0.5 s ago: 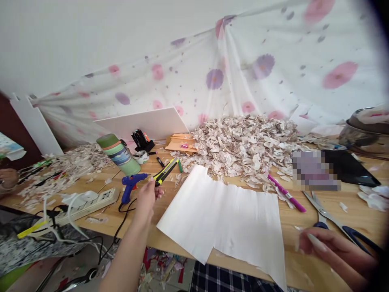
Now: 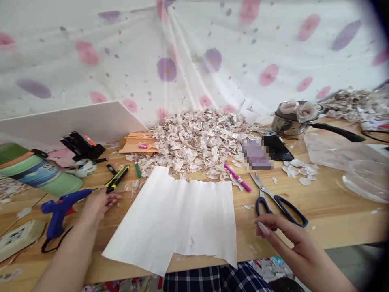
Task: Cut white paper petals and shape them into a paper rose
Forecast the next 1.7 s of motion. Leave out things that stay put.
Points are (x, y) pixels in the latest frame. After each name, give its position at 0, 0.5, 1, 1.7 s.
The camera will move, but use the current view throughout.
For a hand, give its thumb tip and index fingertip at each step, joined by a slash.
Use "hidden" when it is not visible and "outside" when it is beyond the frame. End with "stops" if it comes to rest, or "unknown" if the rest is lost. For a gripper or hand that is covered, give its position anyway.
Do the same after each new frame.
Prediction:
scissors with dark blue handles: (268, 197) (268, 197) (267, 198) (308, 216)
right hand: (260, 230)/(253, 225) (282, 216)/(281, 210) (271, 214)/(281, 211) (325, 228)/(300, 225)

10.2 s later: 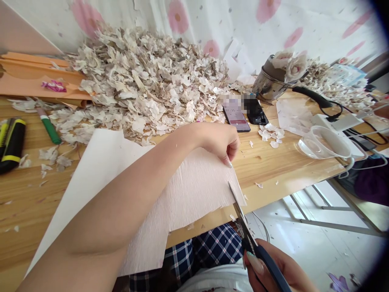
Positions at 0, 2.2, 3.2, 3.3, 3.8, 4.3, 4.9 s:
scissors with dark blue handles: hidden hidden (241, 223) (242, 221) (242, 212) (242, 203) (240, 202)
left hand: (227, 166)/(227, 162) (231, 166)/(231, 165) (233, 166)/(231, 164) (233, 166)/(231, 164) (234, 165)/(231, 162) (238, 167)/(234, 164) (237, 166)/(236, 164)

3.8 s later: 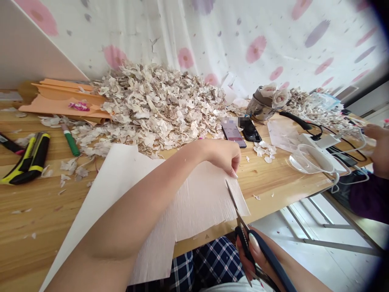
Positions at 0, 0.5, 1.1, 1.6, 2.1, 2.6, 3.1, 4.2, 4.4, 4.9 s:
scissors with dark blue handles: (243, 221) (242, 212) (241, 211) (240, 210) (239, 211) (245, 222) (245, 212) (238, 195) (236, 193) (236, 192)
narrow white paper strip: hidden hidden hidden hidden hidden hidden hidden (246, 186) (252, 189) (252, 193)
left hand: (234, 178)/(231, 175) (237, 179)/(234, 177) (237, 178)/(235, 176) (239, 176)/(236, 175) (225, 161)/(222, 160) (230, 162)/(226, 162) (234, 160)/(231, 160) (236, 160)/(237, 160) (236, 159)/(237, 159) (233, 157)/(234, 158)

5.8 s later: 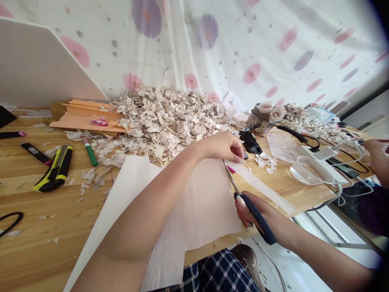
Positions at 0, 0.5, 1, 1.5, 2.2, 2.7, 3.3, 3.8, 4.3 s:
scissors with dark blue handles: (239, 195) (235, 190) (235, 193) (236, 194) (237, 192) (235, 192) (235, 194) (242, 187) (243, 189)
narrow white paper strip: (261, 187) (257, 195) (248, 204) (258, 201) (263, 207) (262, 207) (258, 204) (259, 198) (259, 196)
left hand: (242, 164)/(241, 163) (246, 152)/(243, 155) (225, 156)/(220, 157) (228, 159)/(233, 155) (232, 153)/(234, 151) (242, 143)/(241, 153) (229, 145)/(221, 152) (224, 131)/(223, 140) (218, 161)/(216, 161)
right hand: (235, 198)/(244, 215) (230, 189)/(239, 212) (232, 195)/(236, 219) (237, 197)/(243, 224) (236, 196)/(239, 225) (233, 197)/(245, 228) (230, 198)/(237, 217) (235, 190)/(239, 208) (235, 190)/(246, 209)

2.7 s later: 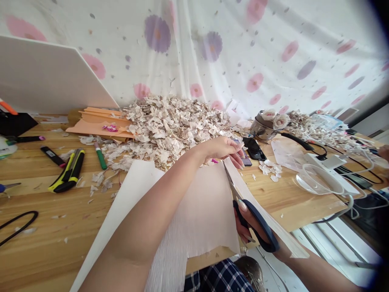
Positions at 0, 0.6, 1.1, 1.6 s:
scissors with dark blue handles: (238, 199) (238, 201) (245, 194) (247, 196)
narrow white paper strip: (266, 215) (262, 212) (263, 206) (262, 204)
left hand: (245, 150)/(244, 160) (232, 151)/(224, 158) (227, 138)/(226, 147) (221, 167)/(219, 167)
right hand: (236, 204)/(248, 237) (234, 205)/(241, 225) (238, 197)/(243, 215) (238, 196)/(250, 217)

